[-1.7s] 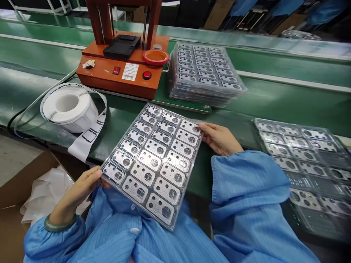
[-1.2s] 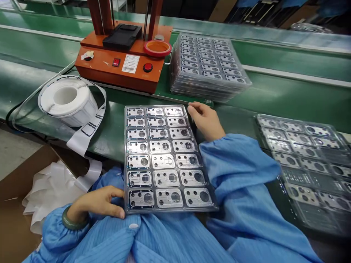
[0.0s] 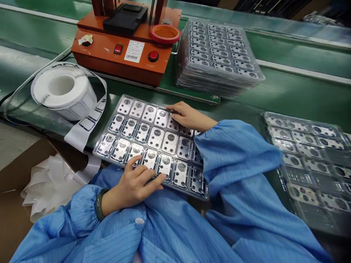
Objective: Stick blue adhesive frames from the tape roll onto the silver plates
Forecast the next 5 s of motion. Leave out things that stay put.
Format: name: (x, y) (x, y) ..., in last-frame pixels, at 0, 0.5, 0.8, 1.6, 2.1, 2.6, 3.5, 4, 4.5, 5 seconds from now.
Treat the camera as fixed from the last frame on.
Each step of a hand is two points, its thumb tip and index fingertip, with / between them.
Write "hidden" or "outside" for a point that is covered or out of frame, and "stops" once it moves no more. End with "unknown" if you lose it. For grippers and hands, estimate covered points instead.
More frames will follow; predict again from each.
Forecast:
white tape roll: (65, 91) (65, 91) (65, 91) (65, 91) (68, 82) (76, 83) stops
blue adhesive frame: hidden hidden hidden hidden hidden hidden (74, 152) (77, 146) (103, 138) (134, 128)
left hand: (161, 186)/(164, 178) (75, 142)/(59, 136) (80, 135)/(67, 136) (81, 149)/(84, 152) (58, 164)/(62, 166) (59, 159)/(63, 155) (51, 158)/(61, 143) (67, 151)/(74, 146) (65, 149)/(66, 142) (95, 142)/(99, 136)
right hand: (174, 116)/(164, 109) (171, 114)/(163, 109) (171, 114)/(164, 108) (82, 113)/(67, 104) (60, 99)/(67, 90) (53, 151)/(64, 145) (74, 151)/(69, 144) (80, 147)/(87, 145) (69, 176)/(80, 182) (138, 131)/(141, 135)

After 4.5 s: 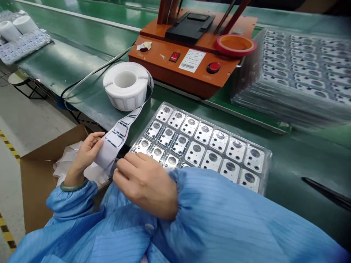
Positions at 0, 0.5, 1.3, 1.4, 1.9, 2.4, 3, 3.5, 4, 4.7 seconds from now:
blue adhesive frame: (143, 141) (182, 140) (189, 144) (191, 144) (200, 155) stops
left hand: (105, 140)/(104, 134) (138, 142)/(141, 138) (182, 144)/(179, 147) (185, 146)/(182, 149) (191, 154)/(190, 157) stops
right hand: (116, 169)/(120, 177) (188, 143)/(187, 148) (196, 146)/(193, 147) (199, 147)/(195, 149) (204, 160)/(202, 161) (203, 160)/(201, 161) (203, 161)/(203, 163) (203, 161)/(203, 163) (203, 161)/(201, 162) (204, 161)/(199, 162)

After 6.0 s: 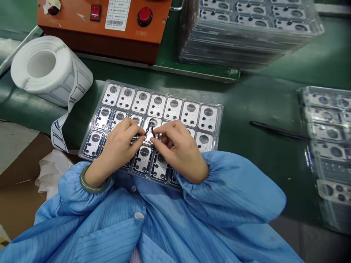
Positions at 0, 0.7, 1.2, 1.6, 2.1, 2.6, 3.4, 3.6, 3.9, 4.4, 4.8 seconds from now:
silver plate: (151, 129) (158, 121) (160, 122) (161, 123) (160, 124) (159, 125) (153, 135) (150, 136) (148, 138) (145, 141) (143, 143)
blue adhesive frame: (150, 130) (158, 125) (160, 125) (161, 126) (160, 128) (159, 128) (153, 135) (151, 136) (149, 138) (145, 142) (144, 143)
left hand: (142, 135)/(143, 135) (143, 134)/(148, 128) (139, 132)/(143, 115) (142, 132)/(153, 124) (148, 134)/(158, 130) (150, 135)/(160, 128) (146, 132)/(150, 132) (142, 130)/(149, 129) (138, 132)/(147, 127) (135, 131)/(142, 129) (134, 130)/(140, 132)
right hand: (154, 137)/(152, 134) (163, 134)/(165, 127) (166, 135)/(167, 128) (166, 136)/(168, 128) (165, 137)/(167, 128) (164, 139)/(165, 132) (160, 145)/(160, 141) (157, 146)/(157, 143) (155, 148)/(155, 145) (152, 151)/(150, 147) (155, 152)/(150, 149)

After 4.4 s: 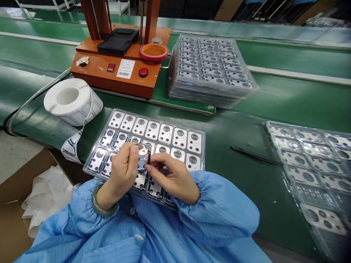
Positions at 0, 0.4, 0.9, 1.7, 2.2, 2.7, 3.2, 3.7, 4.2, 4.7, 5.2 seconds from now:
silver plate: (142, 157) (141, 158) (137, 156) (144, 163) (150, 169) (145, 161) (142, 165) (141, 156) (142, 152) (144, 150) (147, 148)
blue adhesive frame: (143, 158) (141, 159) (138, 157) (144, 164) (150, 170) (145, 162) (142, 166) (141, 157) (142, 153) (144, 151) (147, 148)
left hand: (135, 148)/(141, 147) (134, 148)/(139, 150) (129, 144)/(135, 148) (139, 151)/(144, 155) (147, 155)/(150, 162) (137, 149)/(144, 152) (138, 153)/(141, 157) (134, 145)/(136, 143) (134, 143)/(134, 138) (145, 146)/(144, 137) (152, 166)/(153, 159)
right hand: (148, 166)/(146, 163) (150, 167)/(146, 164) (150, 162)/(147, 161) (149, 161)/(154, 170) (155, 154)/(156, 167) (147, 162)/(153, 169) (146, 165)/(152, 174) (146, 163)/(149, 171) (149, 165)/(153, 171) (158, 149)/(157, 157) (155, 149)/(155, 156)

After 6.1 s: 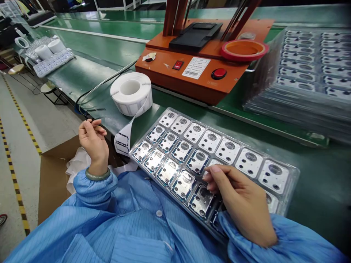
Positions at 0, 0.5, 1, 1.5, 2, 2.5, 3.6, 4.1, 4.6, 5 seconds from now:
blue adhesive frame: (95, 117) (199, 151) (225, 174) (232, 171) (231, 177) (220, 176) stops
left hand: (89, 120)/(93, 122) (185, 156)/(181, 143) (217, 173)/(211, 169) (222, 173)/(217, 170) (213, 174)/(214, 175) (209, 176)/(209, 178) (210, 176)/(208, 179) (210, 176)/(208, 179) (208, 176)/(206, 176) (208, 176)/(206, 176)
right hand: (209, 166)/(206, 174) (220, 172)/(209, 172) (236, 178)/(234, 182) (246, 185)/(243, 185) (234, 187)/(232, 195) (226, 186)/(224, 195) (223, 186)/(222, 195) (224, 186)/(221, 195) (225, 190)/(220, 194) (226, 190)/(221, 195)

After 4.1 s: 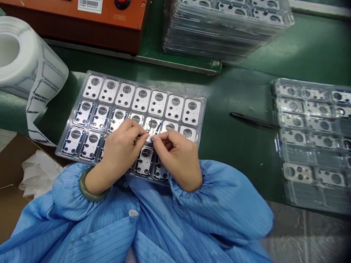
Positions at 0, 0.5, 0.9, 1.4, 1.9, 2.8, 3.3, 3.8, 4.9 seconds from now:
silver plate: (152, 129) (152, 129) (152, 129) (152, 129) (155, 129) (157, 124) (153, 130) (147, 135) (139, 143)
blue adhesive frame: (152, 130) (152, 131) (152, 132) (152, 131) (158, 128) (158, 131) (153, 135) (148, 138) (140, 144)
left hand: (145, 133)/(145, 136) (144, 134)/(144, 134) (144, 134)/(143, 134) (141, 135)/(143, 133) (144, 135)/(147, 134) (151, 136)/(153, 127) (148, 135)/(146, 138) (139, 134)/(142, 134) (130, 131)/(137, 135)
right hand: (156, 137)/(156, 145) (158, 140)/(157, 144) (159, 139)/(157, 145) (156, 141)/(159, 145) (160, 139)/(161, 141) (163, 142)/(164, 143) (158, 146)/(160, 146) (153, 151)/(153, 155) (146, 159)/(144, 159)

